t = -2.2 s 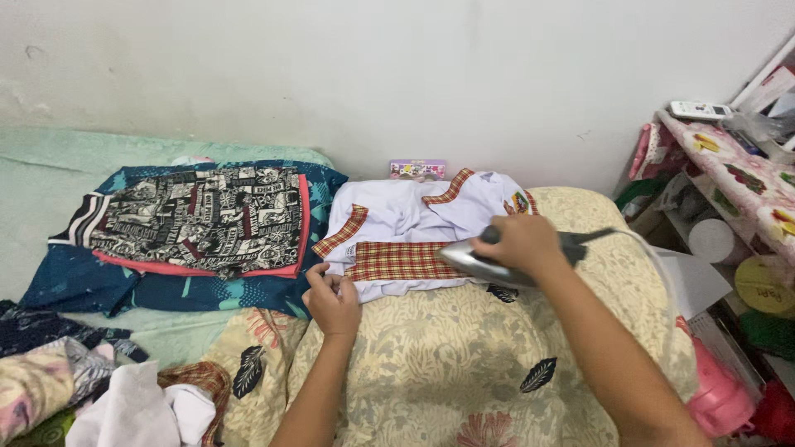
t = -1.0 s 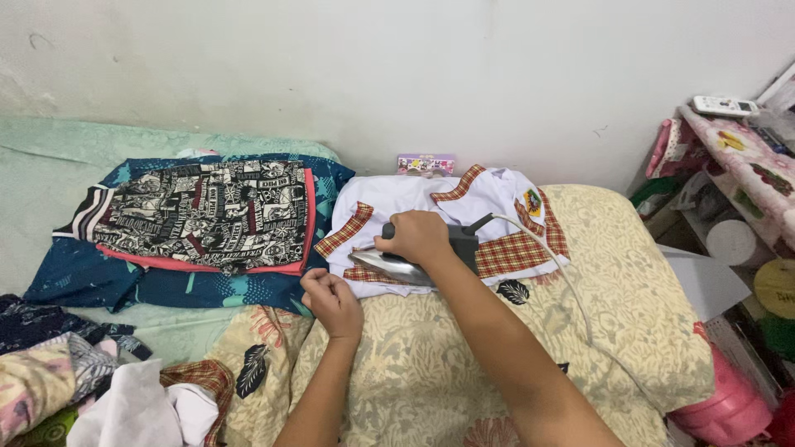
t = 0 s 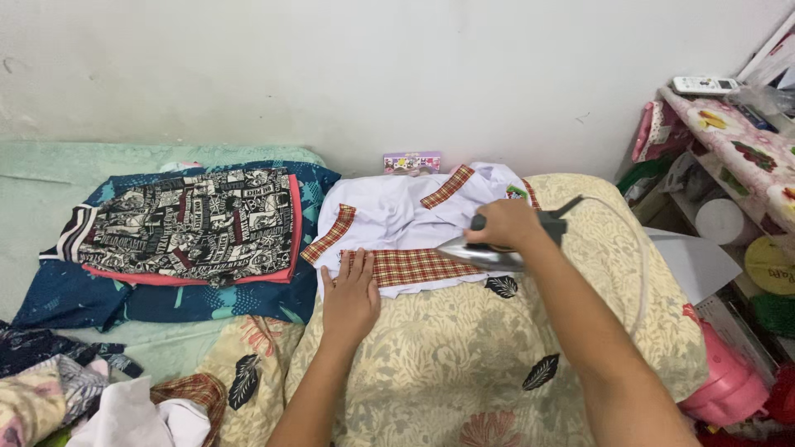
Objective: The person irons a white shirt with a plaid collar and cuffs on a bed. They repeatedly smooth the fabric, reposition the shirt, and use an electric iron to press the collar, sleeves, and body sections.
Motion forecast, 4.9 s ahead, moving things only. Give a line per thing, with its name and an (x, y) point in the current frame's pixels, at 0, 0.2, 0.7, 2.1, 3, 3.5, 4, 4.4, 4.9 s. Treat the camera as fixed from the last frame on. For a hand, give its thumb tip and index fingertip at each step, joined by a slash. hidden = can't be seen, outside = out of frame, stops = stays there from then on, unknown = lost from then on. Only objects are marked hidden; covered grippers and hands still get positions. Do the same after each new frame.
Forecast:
gray electric iron: (503, 248) (546, 245) (530, 259) (454, 268) (400, 263) (457, 259) (560, 261) (591, 266) (618, 269)
left hand: (372, 283)/(368, 253) (372, 283)/(368, 254) (373, 281)/(370, 253) (334, 284)/(318, 272) (330, 290)/(320, 272) (344, 294)/(349, 268) stops
right hand: (464, 239)/(485, 228) (504, 235)/(531, 224) (495, 251)/(511, 241) (417, 262)/(436, 248) (362, 245)/(386, 237) (420, 248)/(442, 237) (516, 235)/(542, 229) (548, 232)/(578, 237) (580, 225)/(602, 233)

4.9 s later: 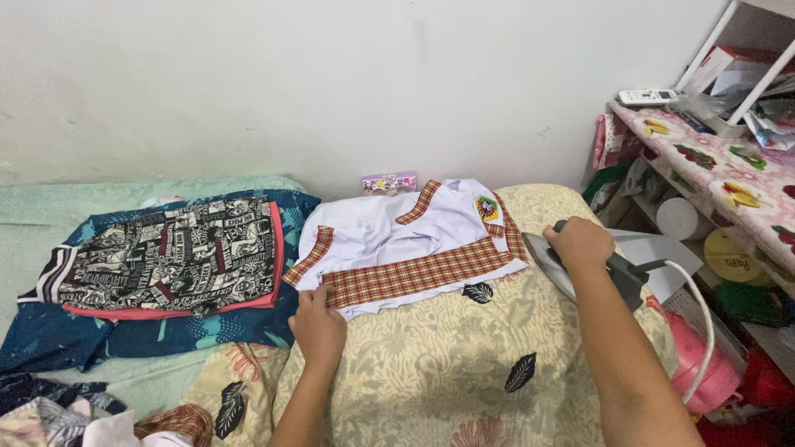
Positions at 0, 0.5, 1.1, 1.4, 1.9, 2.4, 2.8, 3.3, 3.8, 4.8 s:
white shirt with plaid trim: (407, 246) (402, 245) (401, 252) (406, 258) (405, 257) (399, 256) (399, 231) (411, 161) (418, 217) (414, 232)
left hand: (330, 311)/(332, 289) (328, 298)/(332, 289) (330, 300)/(316, 292) (344, 334)/(327, 321) (355, 332)/(319, 325) (360, 318)/(363, 289) (349, 269)/(353, 244) (338, 180)/(338, 142) (351, 248)/(348, 221) (398, 300)/(403, 272)
right hand: (549, 230)/(570, 236) (494, 244)/(500, 235) (503, 253)/(510, 246) (510, 280)/(518, 271) (493, 283)/(516, 244) (472, 278)/(457, 245) (465, 241)/(465, 208) (492, 158)/(500, 120) (505, 240)/(511, 203) (450, 284)/(451, 259)

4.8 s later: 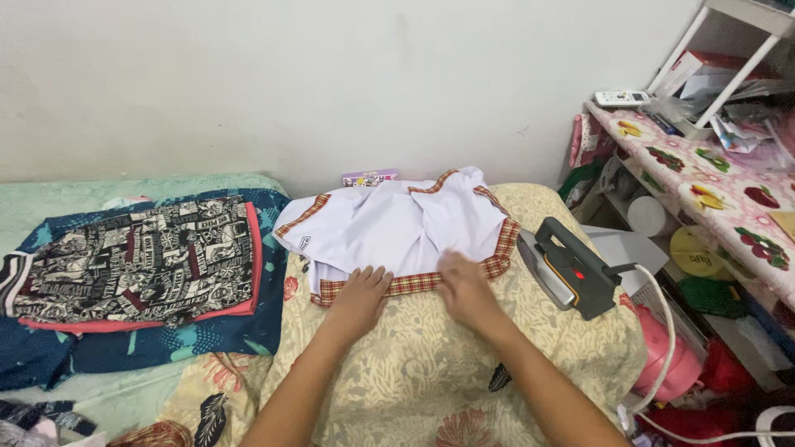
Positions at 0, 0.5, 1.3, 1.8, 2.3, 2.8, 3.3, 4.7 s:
gray electric iron: (568, 268) (568, 268) (568, 268) (568, 268) (568, 268) (568, 268) (567, 270) (502, 285)
left hand: (384, 302)/(389, 274) (368, 299)/(370, 286) (341, 291)/(341, 281) (356, 309)/(357, 294) (413, 323)/(400, 285) (415, 324)/(399, 285) (416, 324)/(400, 285) (313, 296)/(309, 303)
right hand: (437, 285)/(437, 260) (447, 290)/(424, 270) (480, 277)/(483, 272) (455, 286)/(454, 273) (440, 300)/(436, 278) (520, 249)/(528, 230) (568, 248)/(584, 222) (466, 277)/(486, 267)

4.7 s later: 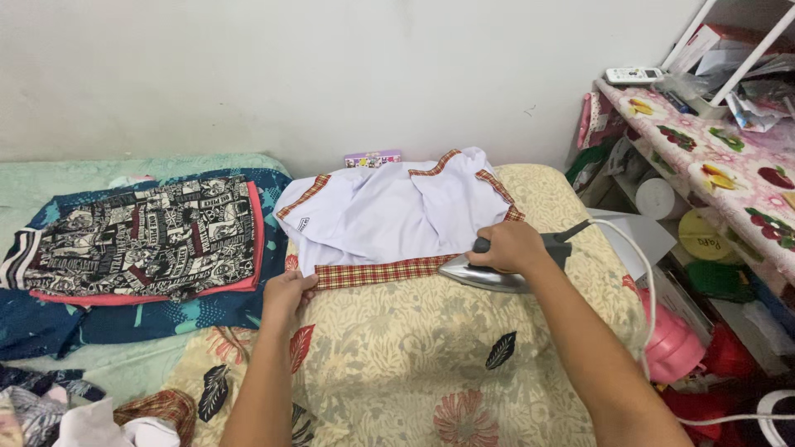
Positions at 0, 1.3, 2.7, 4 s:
gray electric iron: (503, 266) (401, 279) (423, 282) (587, 272)
left hand: (317, 276)/(313, 283) (314, 282)/(305, 290) (316, 279)/(307, 286) (425, 284)/(411, 278)
right hand: (467, 258)/(488, 248) (365, 274)/(385, 261) (384, 277)/(406, 264) (538, 220)/(554, 211)

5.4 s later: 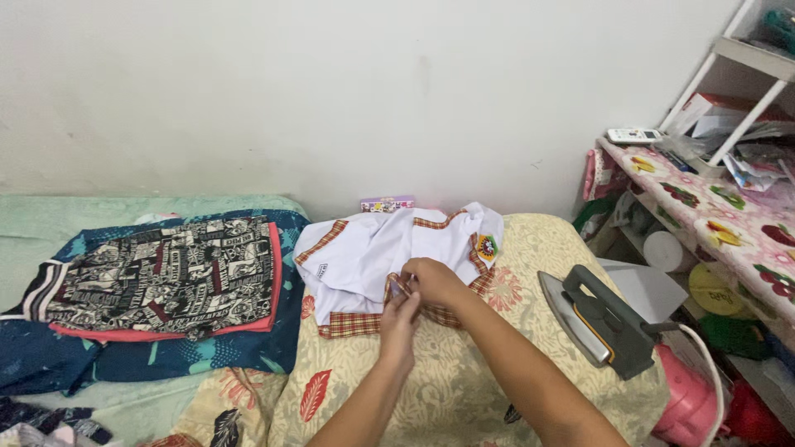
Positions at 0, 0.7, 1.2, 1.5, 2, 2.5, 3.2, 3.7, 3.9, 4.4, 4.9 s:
white shirt with plaid trim: (395, 261) (394, 262) (386, 265) (357, 275) (234, 329) (173, 408) (357, 304) (366, 294) (367, 293) (362, 295) (359, 293)
left hand: (414, 296)/(412, 294) (407, 294)/(402, 282) (338, 307)/(329, 288) (232, 310)/(215, 299) outside outside (354, 191)/(355, 165) (411, 203)/(412, 184) (413, 219)/(411, 198) (395, 253)/(388, 249) (394, 237)/(401, 227)
right hand: (410, 285)/(405, 279) (421, 290)/(415, 281) (412, 288)/(408, 286) (381, 306)/(377, 289) (230, 385)/(222, 357) (242, 372)/(252, 368) (459, 300)/(471, 308) (496, 300)/(506, 300) (496, 302)/(500, 301) (470, 290)/(468, 277) (425, 321)/(441, 275)

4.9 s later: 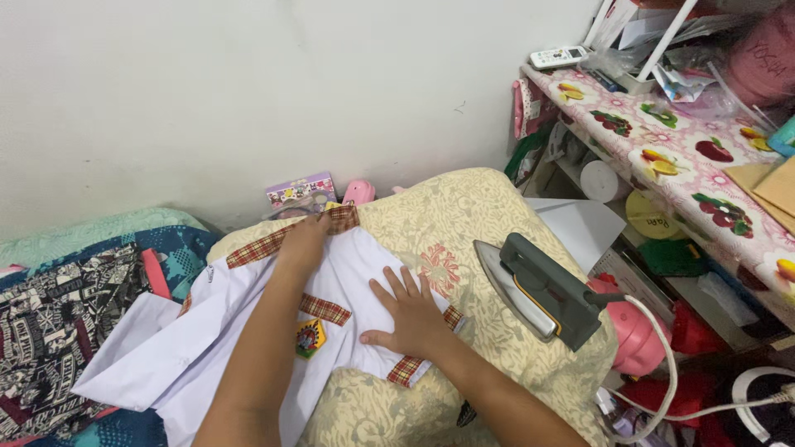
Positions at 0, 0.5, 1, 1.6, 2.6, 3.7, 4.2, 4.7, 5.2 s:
white shirt with plaid trim: (280, 323) (284, 323) (280, 328) (275, 332) (276, 336) (275, 346) (277, 349) (274, 349) (274, 341)
left hand: (316, 239)/(323, 225) (392, 280)/(387, 270) (371, 272)/(360, 244) (386, 282)/(382, 255) (381, 347)/(378, 327) (363, 388)/(369, 385) (388, 406)/(401, 391) (388, 404)/(394, 390) (410, 351)/(396, 295)
right hand: (361, 343)/(374, 281) (411, 291)/(423, 267) (421, 298)/(438, 289) (444, 308)/(433, 306) (394, 379)/(399, 295) (403, 328)/(401, 292) (433, 299)/(450, 302) (433, 304)/(454, 308) (399, 302)/(392, 282)

